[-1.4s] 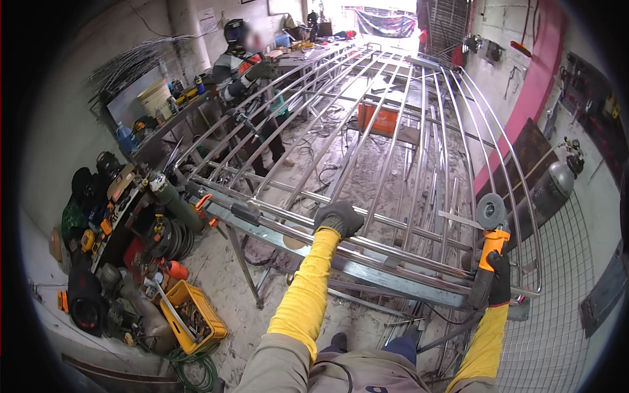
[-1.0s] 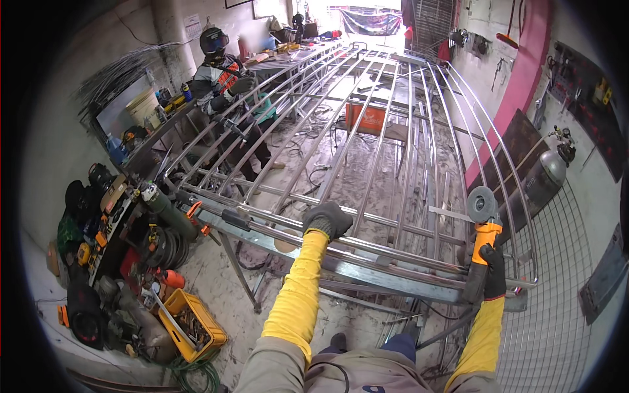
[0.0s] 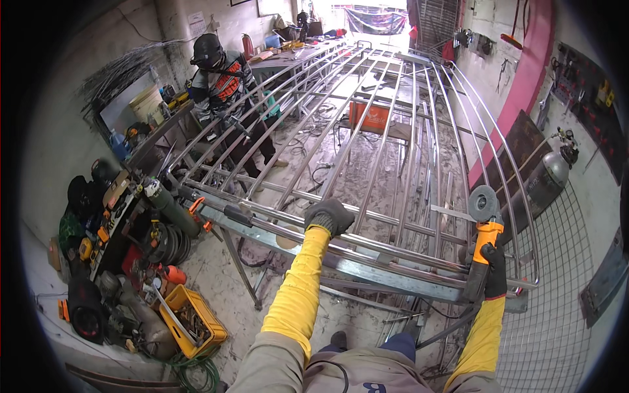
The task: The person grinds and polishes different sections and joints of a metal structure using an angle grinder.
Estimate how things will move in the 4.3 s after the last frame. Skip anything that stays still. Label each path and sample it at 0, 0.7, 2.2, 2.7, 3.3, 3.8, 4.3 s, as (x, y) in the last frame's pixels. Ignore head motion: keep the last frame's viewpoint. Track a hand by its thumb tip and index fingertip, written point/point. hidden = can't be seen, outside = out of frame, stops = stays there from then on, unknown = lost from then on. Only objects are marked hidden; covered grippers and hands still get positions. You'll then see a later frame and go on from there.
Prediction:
left hand: (348, 216)/(335, 218) (399, 130)/(379, 114) (326, 210)/(319, 207) (328, 216)/(321, 213) stops

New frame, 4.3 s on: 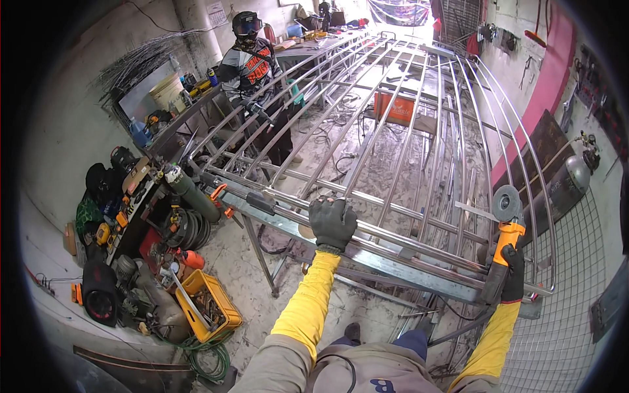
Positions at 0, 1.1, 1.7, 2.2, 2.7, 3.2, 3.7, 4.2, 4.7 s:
orange angle grinder: (508, 240) (507, 241) (502, 293) (460, 281) (439, 285) (437, 291) (440, 293) (442, 295) (448, 302)
left hand: (350, 207)/(343, 205) (342, 206)/(336, 202) (336, 205)/(335, 201) (423, 323)/(423, 306) (406, 318)/(408, 310) (408, 328)/(413, 319) (410, 329)/(414, 321) (415, 332)/(417, 325) (422, 341)/(420, 323)
right hand: (508, 247)/(505, 237) (507, 247)/(506, 235) (507, 300)/(499, 278) (463, 285)/(463, 269) (440, 295)/(447, 271) (439, 302)/(449, 281) (443, 301)/(452, 282) (447, 304)/(448, 286) (458, 313)/(442, 295)

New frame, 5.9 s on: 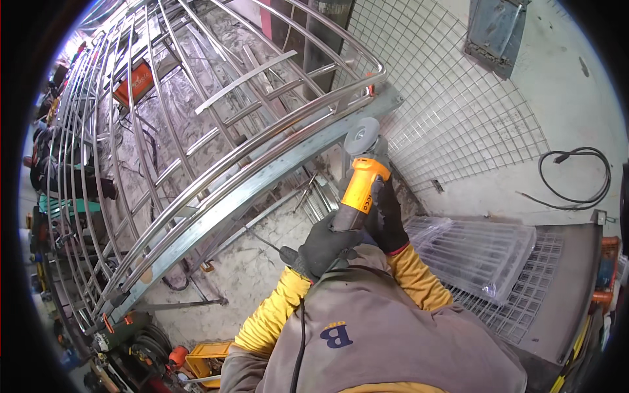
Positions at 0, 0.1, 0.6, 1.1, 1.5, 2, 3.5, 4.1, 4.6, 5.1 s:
orange angle grinder: (363, 184) (379, 180) (416, 153) (408, 160) (378, 192) (384, 190) (180, 123) (220, 58) (286, 101) (299, 103)
left hand: (359, 236)/(354, 221) (375, 230)/(367, 214) (426, 203)/(413, 191) (429, 185)/(403, 171) (398, 204)/(379, 191) (405, 207)/(386, 190) (196, 120)/(188, 108) (224, 52)/(223, 69) (279, 96)/(285, 116) (288, 100)/(296, 119)
right hand: (374, 193)/(366, 174) (393, 181)/(382, 166) (434, 148)/(420, 132) (411, 145)/(409, 132) (371, 192)/(379, 170) (379, 191)/(387, 170) (349, 45)/(350, 41) (361, 55)/(362, 56) (387, 62)/(383, 66) (393, 63)/(390, 68)

